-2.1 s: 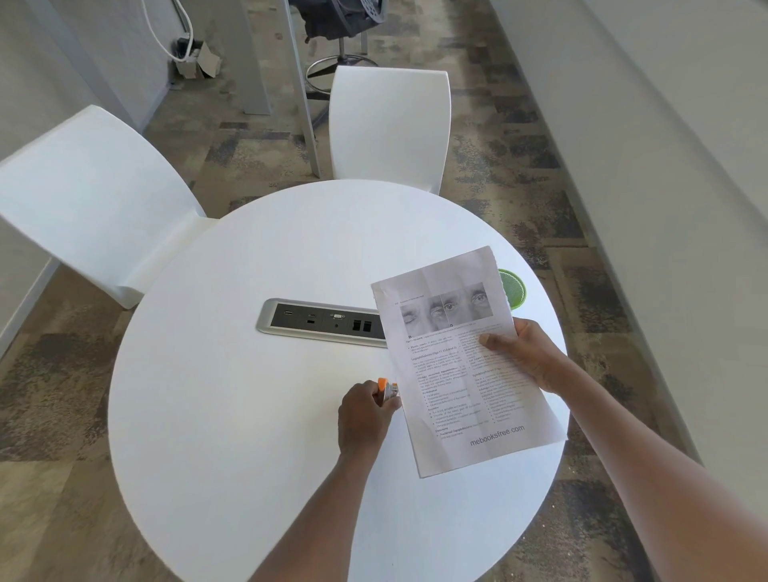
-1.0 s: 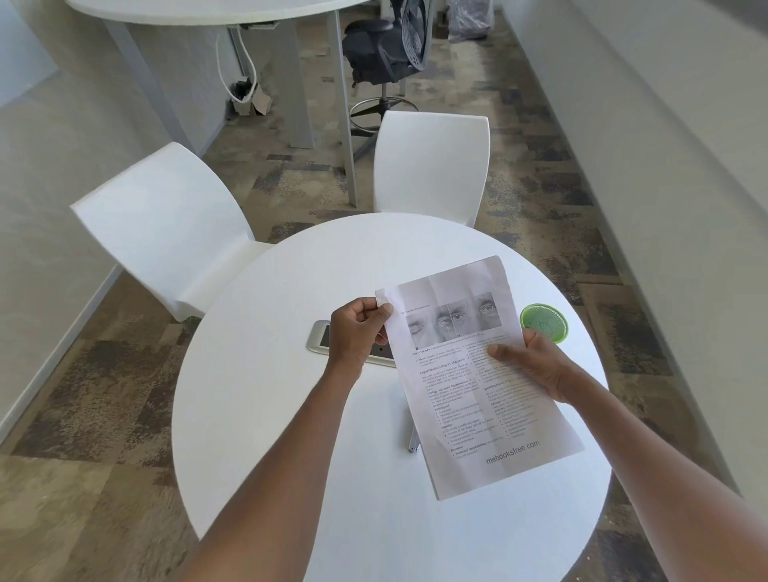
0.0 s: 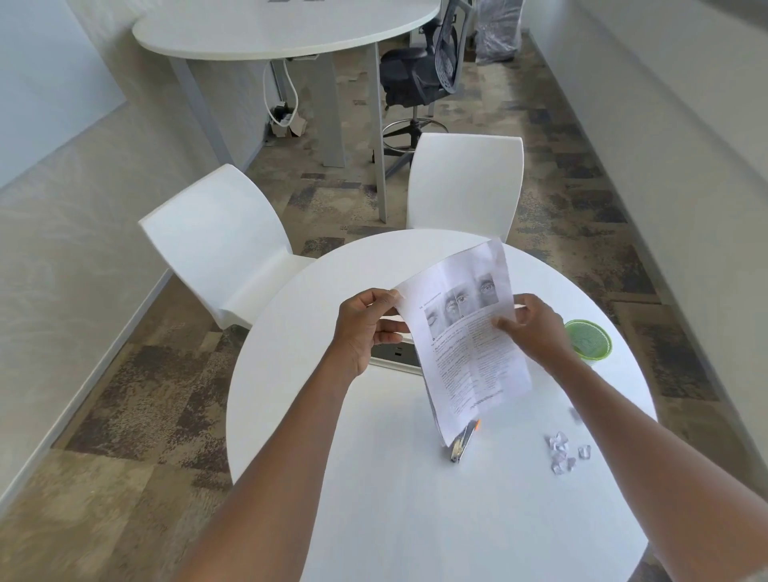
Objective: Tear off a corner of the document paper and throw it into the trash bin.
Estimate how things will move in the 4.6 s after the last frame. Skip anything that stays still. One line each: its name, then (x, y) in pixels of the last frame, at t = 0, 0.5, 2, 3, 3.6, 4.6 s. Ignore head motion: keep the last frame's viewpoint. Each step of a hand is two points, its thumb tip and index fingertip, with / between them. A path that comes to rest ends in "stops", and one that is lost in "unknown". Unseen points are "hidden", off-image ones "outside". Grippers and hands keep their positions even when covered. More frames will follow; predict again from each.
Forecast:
printed document papers: (466, 338) (410, 357) (409, 385) (454, 368) (448, 373) (461, 348)
left hand: (399, 294)/(398, 305) (410, 291)/(412, 298) (429, 297)/(428, 303) (448, 295)/(449, 303) (438, 304)/(437, 308) (459, 283)/(458, 285)
right hand: (495, 321)/(508, 308) (425, 296)/(421, 268) (439, 297)/(432, 299) (577, 317)/(569, 320) (623, 336)/(615, 347) (499, 314)/(488, 318)

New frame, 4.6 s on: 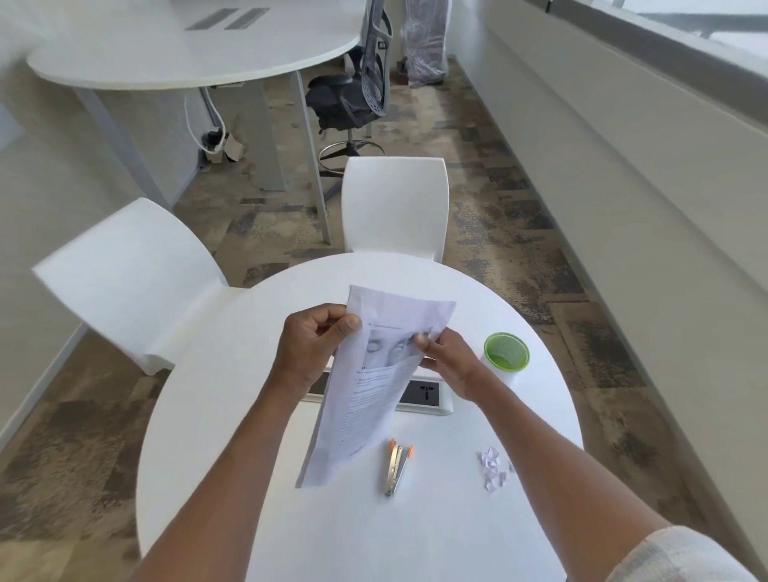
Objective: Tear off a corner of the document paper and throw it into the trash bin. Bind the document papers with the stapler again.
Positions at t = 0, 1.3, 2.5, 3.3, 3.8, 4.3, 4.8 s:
printed document papers: (370, 382) (453, 405) (406, 382) (491, 395) (500, 411) (473, 408) (440, 414)
silver stapler with orange tips: (396, 468) (396, 468) (396, 468) (396, 468) (399, 448) (359, 416) (324, 386)
left hand: (356, 318)/(357, 319) (376, 333)/(381, 340) (360, 347)/(364, 348) (398, 448)/(377, 447) (402, 447)/(385, 449) (373, 423)/(364, 409) (323, 360)/(343, 377)
right hand: (407, 342)/(404, 345) (468, 360)/(473, 359) (427, 366)/(428, 358) (507, 383)/(507, 375) (516, 395)/(515, 388) (487, 390)/(487, 386) (451, 395)/(448, 386)

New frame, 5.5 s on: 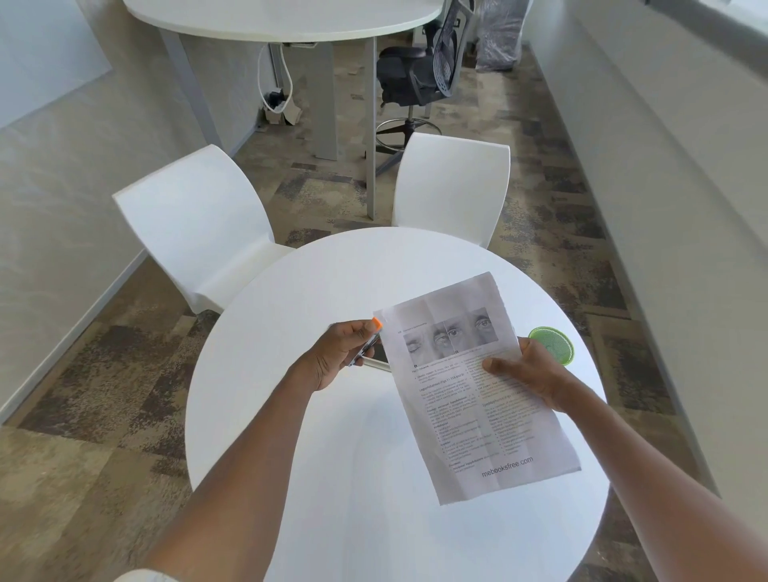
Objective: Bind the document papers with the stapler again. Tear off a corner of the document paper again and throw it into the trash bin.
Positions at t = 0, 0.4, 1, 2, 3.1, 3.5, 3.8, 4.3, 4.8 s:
printed document papers: (472, 389) (479, 391) (484, 392) (518, 381) (528, 380) (489, 367) (440, 354) (358, 395) (368, 291)
silver stapler with orange tips: (366, 340) (378, 334) (387, 332) (401, 377) (426, 443) stops
left hand: (381, 323)/(385, 338) (390, 324)/(384, 343) (396, 325)/(391, 340) (413, 389)/(401, 380) (416, 398)/(401, 404) (415, 312)/(429, 336) (388, 310)/(376, 334) (359, 294)/(360, 299) (388, 305)/(375, 300)
right hand: (483, 367)/(483, 360) (489, 370)/(491, 361) (495, 370)/(496, 362) (532, 369)/(531, 357) (547, 367)/(542, 359) (508, 350)/(503, 344) (459, 331)/(465, 322) (354, 273)/(364, 278) (396, 281)/(394, 292)

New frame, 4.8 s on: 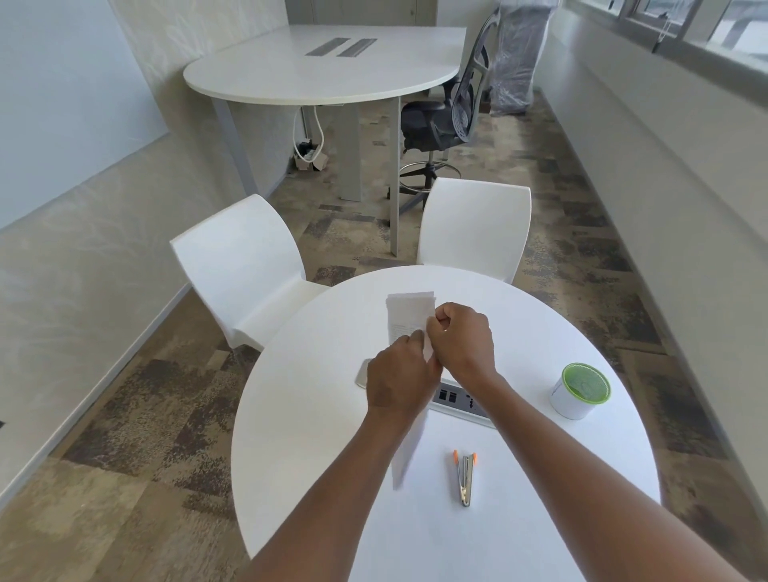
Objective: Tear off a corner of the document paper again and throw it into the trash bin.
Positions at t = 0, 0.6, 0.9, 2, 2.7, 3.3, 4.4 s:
printed document papers: (410, 330) (417, 379) (416, 379) (430, 381) (467, 389) (426, 320) (382, 417)
left hand: (430, 343)/(417, 338) (412, 308)/(406, 319) (411, 309)/(410, 318) (433, 314)/(431, 324) (422, 340)/(405, 315) (415, 360)/(416, 364) (341, 418)/(334, 420)
right hand: (437, 321)/(435, 331) (425, 321)/(425, 330) (415, 316)/(424, 328) (439, 325)/(446, 336) (462, 335)/(472, 342) (444, 310)/(447, 319) (417, 432)/(427, 426)

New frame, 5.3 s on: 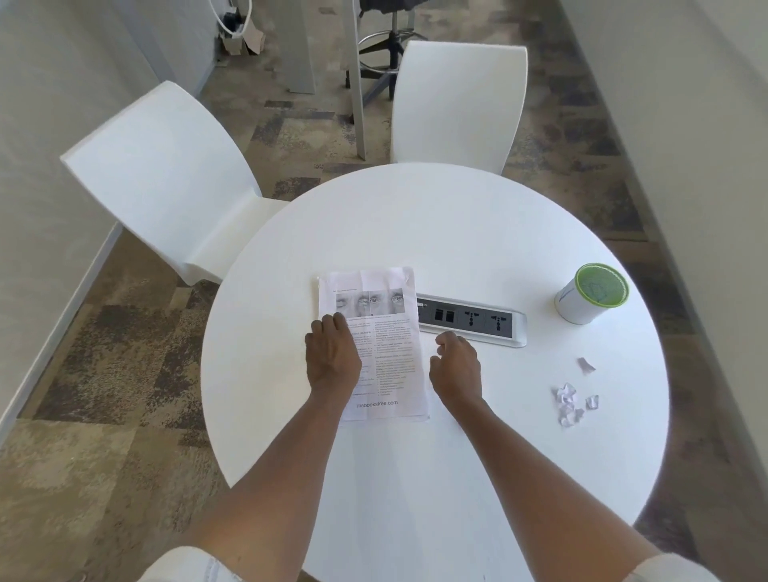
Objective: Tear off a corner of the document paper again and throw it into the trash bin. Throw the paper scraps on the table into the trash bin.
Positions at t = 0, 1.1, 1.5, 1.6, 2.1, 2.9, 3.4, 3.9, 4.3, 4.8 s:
white paper scraps: (589, 386) (589, 386) (585, 381) (584, 380) (575, 402) (596, 328) (610, 279) (607, 276) hidden hidden
left hand: (340, 345)/(338, 325) (535, 386)/(527, 352) stops
right hand: (444, 360)/(440, 344) (629, 411)/(622, 375) (620, 395)/(588, 353) (619, 401)/(584, 363) (587, 418)/(578, 397) (618, 350)/(617, 342) (620, 278)/(611, 274) (616, 277)/(609, 272) (631, 278)/(618, 274) (598, 371)/(591, 365)

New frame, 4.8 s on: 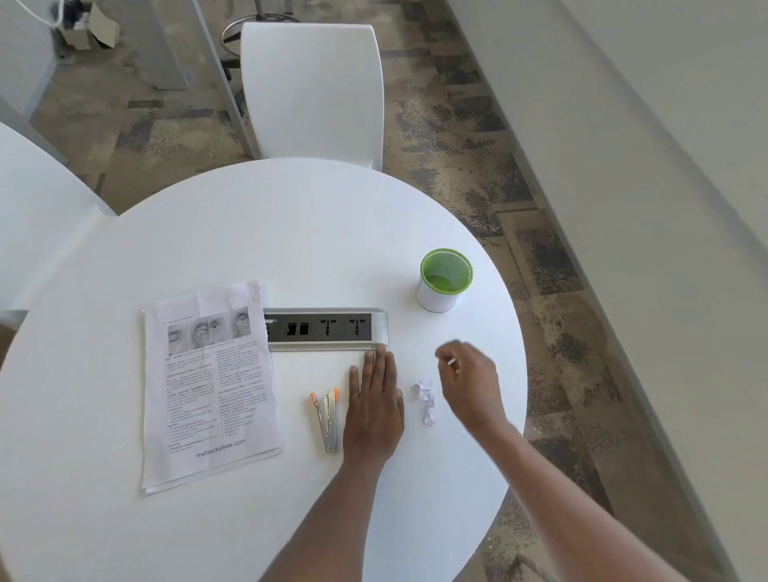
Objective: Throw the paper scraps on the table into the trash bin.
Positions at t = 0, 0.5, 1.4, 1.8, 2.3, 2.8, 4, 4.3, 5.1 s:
white paper scraps: (428, 413) (431, 417) (444, 332) (452, 267) (448, 263) (446, 274) hidden hidden hidden
white paper scraps: (424, 390) (424, 390) (424, 390) (424, 390) (424, 390) (424, 390) (418, 397) (421, 393) (451, 259)
right hand: (445, 363)/(438, 359) (436, 425)/(433, 422) (450, 332)/(448, 333) (461, 266)/(456, 268) (459, 261)/(456, 263) (473, 267)/(453, 263) (442, 429)/(427, 425) (447, 411)/(436, 412) (458, 261)/(451, 259)

